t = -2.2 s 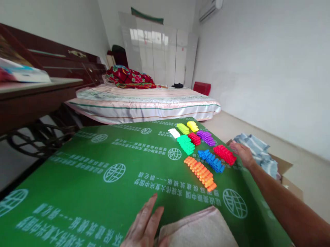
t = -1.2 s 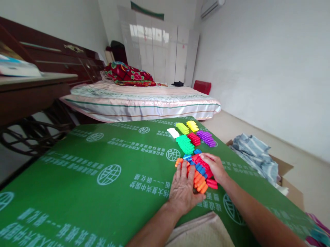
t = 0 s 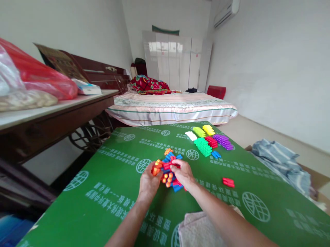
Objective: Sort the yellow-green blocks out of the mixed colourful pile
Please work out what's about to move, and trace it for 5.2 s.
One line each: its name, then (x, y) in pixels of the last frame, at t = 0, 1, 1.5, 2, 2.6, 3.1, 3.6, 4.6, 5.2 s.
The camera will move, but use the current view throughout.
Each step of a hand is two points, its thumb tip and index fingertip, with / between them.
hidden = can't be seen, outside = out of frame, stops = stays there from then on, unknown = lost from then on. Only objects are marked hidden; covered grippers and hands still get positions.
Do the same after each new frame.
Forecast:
orange blocks: (163, 175) (151, 198) (151, 185) (146, 168) (146, 168) (146, 168) (146, 168) hidden hidden
blue blocks: (173, 173) (157, 188) (161, 189) (166, 178) (166, 178) (166, 178) hidden hidden hidden
bright red blocks: (168, 169) (153, 187) (162, 190) (152, 185) (152, 185) (152, 185) hidden hidden hidden
green blocks: (203, 146) (203, 146) (203, 146) (203, 146) (203, 146) (195, 153) (171, 176) (169, 169) (169, 169)
dark red blocks: (211, 142) (211, 142) (211, 142) (211, 142) (211, 142) (196, 144) (175, 169) hidden hidden
purple blocks: (223, 142) (223, 142) (223, 142) (223, 142) (220, 143) (206, 150) (179, 168) (169, 166) (169, 166)
yellow-green blocks: (199, 132) (199, 132) (199, 132) (199, 132) (199, 132) (199, 132) (199, 132) (199, 132) (193, 136)
yellow blocks: (208, 130) (208, 130) (208, 130) (208, 130) (208, 130) (208, 130) (208, 130) (208, 129) (198, 133)
left hand: (160, 171)/(156, 163) (137, 187)/(140, 178) (155, 198)/(150, 182) unknown
right hand: (171, 166)/(169, 163) (156, 174)/(152, 170) (160, 175)/(162, 174) (222, 130)/(221, 131) (216, 130)/(213, 133) (204, 136)/(202, 136) (176, 150)/(175, 151) (205, 122)/(206, 123) (193, 127)/(193, 127)

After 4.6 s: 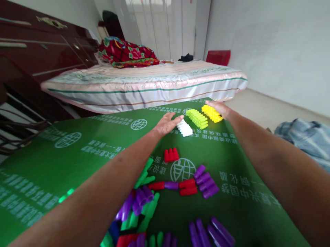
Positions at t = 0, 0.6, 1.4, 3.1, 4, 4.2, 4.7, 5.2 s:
white blocks: (184, 127) (176, 133) (111, 235) outside hidden hidden hidden hidden
yellow-green blocks: (197, 119) (186, 128) (123, 191) outside hidden hidden hidden hidden
yellow blocks: (211, 113) (195, 123) (160, 207) outside hidden hidden hidden hidden
left hand: (183, 115)/(175, 113) (190, 108)/(186, 117) (145, 162)/(142, 169) (125, 232)/(121, 231) unknown
right hand: (206, 101)/(206, 103) (185, 113)/(185, 112) (125, 173)/(135, 168) (153, 240)/(132, 223) outside (209, 241)/(204, 191) outside/(160, 202) outside

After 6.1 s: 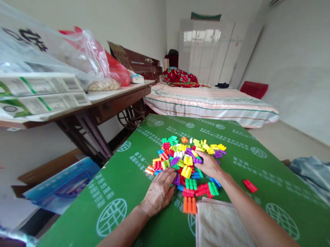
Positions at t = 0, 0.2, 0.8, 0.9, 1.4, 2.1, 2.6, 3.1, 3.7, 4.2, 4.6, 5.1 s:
mixed colourful pile of blocks: (187, 168) (186, 168) (186, 167) (186, 167) (188, 168) (187, 167) (185, 169) (184, 167) (185, 165) (185, 163) stops
purple block: (230, 187) (230, 187) (230, 187) (230, 187) (230, 187) (230, 187) (230, 187) (230, 187) (228, 183) (216, 176) (211, 174) hidden
left hand: (172, 185)/(176, 173) (171, 188)/(176, 176) (169, 187)/(169, 172) (168, 190)/(169, 174) (164, 203)/(164, 185) (169, 203)/(164, 184) (171, 205)/(166, 184) (176, 210)/(172, 187) (191, 205)/(187, 183) (191, 192)/(187, 174) (187, 191)/(185, 175) (188, 178)/(189, 165)
right hand: (197, 165)/(192, 152) (193, 159)/(189, 148) (188, 169)/(180, 169) (189, 168)/(181, 169) (176, 170)/(172, 172) (187, 201)/(186, 179) (203, 190)/(203, 175) (207, 184)/(201, 172) (236, 187)/(240, 176) (219, 181)/(212, 172) (211, 176)/(205, 168) (212, 177)/(206, 168)

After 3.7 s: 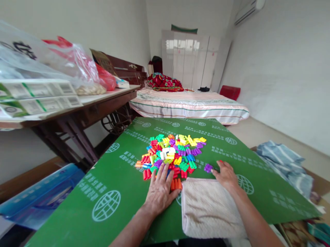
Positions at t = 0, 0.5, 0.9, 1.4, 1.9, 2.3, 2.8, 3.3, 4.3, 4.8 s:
purple block: (208, 168) (198, 164) (194, 162) hidden hidden hidden hidden hidden hidden hidden
left hand: (177, 188)/(174, 171) (177, 179)/(173, 165) (174, 178)/(172, 165) (174, 167)/(175, 157) (175, 169)/(177, 167) (180, 145)/(181, 143) (181, 140)/(177, 140) (185, 142)/(184, 137) (198, 145)/(196, 142) (200, 143)/(199, 139)
right hand: (213, 169)/(217, 161) (200, 167)/(195, 161) (195, 164)/(189, 159) (196, 165)/(190, 159) (196, 167)/(190, 159) (194, 166)/(188, 159) stops

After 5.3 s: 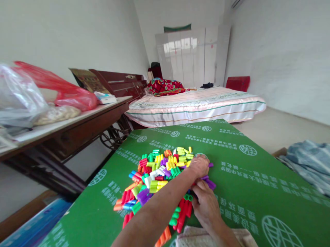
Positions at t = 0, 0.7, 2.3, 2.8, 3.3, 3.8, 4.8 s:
mixed colourful pile of blocks: (162, 185) (165, 191) hidden hidden (168, 191) (168, 190) (164, 192)
left hand: (209, 168)/(206, 165) (191, 175)/(189, 173) unknown

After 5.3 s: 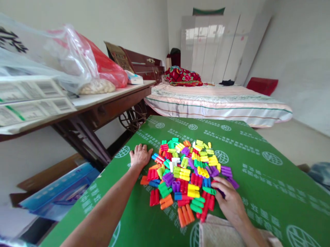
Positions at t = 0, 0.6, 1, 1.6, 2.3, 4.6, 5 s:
single yellow-green block: hidden hidden hidden hidden (209, 151) (275, 164) (275, 165)
right hand: (218, 190)/(210, 187) (214, 194)/(208, 190) (211, 177)/(205, 175) unknown

